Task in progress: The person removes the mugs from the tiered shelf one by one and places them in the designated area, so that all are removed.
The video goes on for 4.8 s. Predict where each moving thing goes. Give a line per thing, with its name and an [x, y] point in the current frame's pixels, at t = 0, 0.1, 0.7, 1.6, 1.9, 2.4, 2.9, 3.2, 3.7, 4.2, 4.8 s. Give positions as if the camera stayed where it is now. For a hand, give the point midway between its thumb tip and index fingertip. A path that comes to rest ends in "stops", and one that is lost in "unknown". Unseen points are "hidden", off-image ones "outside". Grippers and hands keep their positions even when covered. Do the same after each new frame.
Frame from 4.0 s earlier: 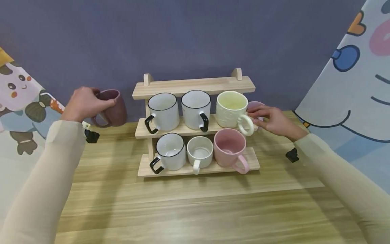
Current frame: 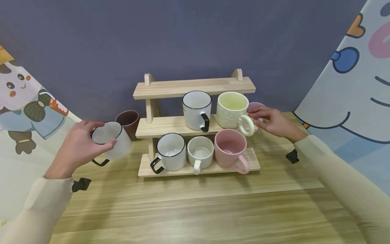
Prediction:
white mug with black rim and handle: [113, 140] [116, 144] [128, 148] [126, 143] [126, 143] [131, 145] stops
pale yellow textured mug: [232, 110] [232, 110] [232, 110] [232, 110] [232, 110] [232, 110] [232, 110] [232, 110] [232, 110] [233, 110] [283, 114]
left hand: [108, 135] [113, 139] [125, 145] [121, 140] [120, 140] [126, 133] [137, 129] [139, 129] stops
right hand: [253, 119] [253, 119] [253, 119] [253, 119] [253, 119] [253, 119] [254, 119] [254, 117] [241, 102] [234, 101] [287, 107]

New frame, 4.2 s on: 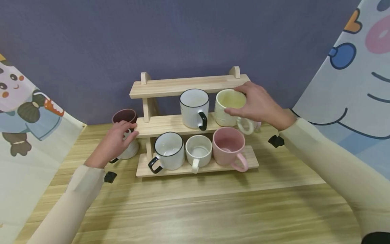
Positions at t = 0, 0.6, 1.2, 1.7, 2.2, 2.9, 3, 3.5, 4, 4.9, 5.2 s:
pale yellow textured mug: [230, 108] [281, 112] [271, 133] [260, 133] [261, 129] [262, 125] [262, 125] [259, 125] stops
right hand: [232, 99] [285, 105] [276, 130] [262, 129] [264, 125] [267, 121] [267, 121] [266, 111] [237, 107] [192, 99] [194, 96]

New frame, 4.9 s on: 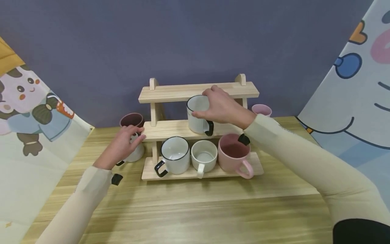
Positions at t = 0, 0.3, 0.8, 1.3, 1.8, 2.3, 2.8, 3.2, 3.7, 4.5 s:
white mug with black rim and handle: [200, 114] [202, 111] [237, 100] [288, 122] [282, 144] [279, 148] stops
left hand: [144, 133] [144, 134] [144, 134] [144, 133] [144, 133] [144, 133] [144, 133] [144, 133] [144, 133] [171, 142]
right hand: [199, 104] [202, 101] [240, 87] [291, 113] [285, 140] [283, 144] [284, 143] [279, 137] [256, 125] [255, 125]

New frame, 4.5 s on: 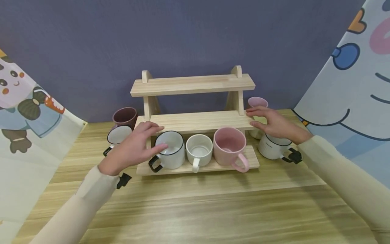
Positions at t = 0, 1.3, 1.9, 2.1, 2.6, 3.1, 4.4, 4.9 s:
white mug with black rim and handle: [171, 150] [148, 155] [113, 168] [112, 167] [118, 164] [118, 162] stops
left hand: [165, 138] [148, 151] [111, 164] [110, 163] [117, 160] [114, 159] [176, 154] [201, 150]

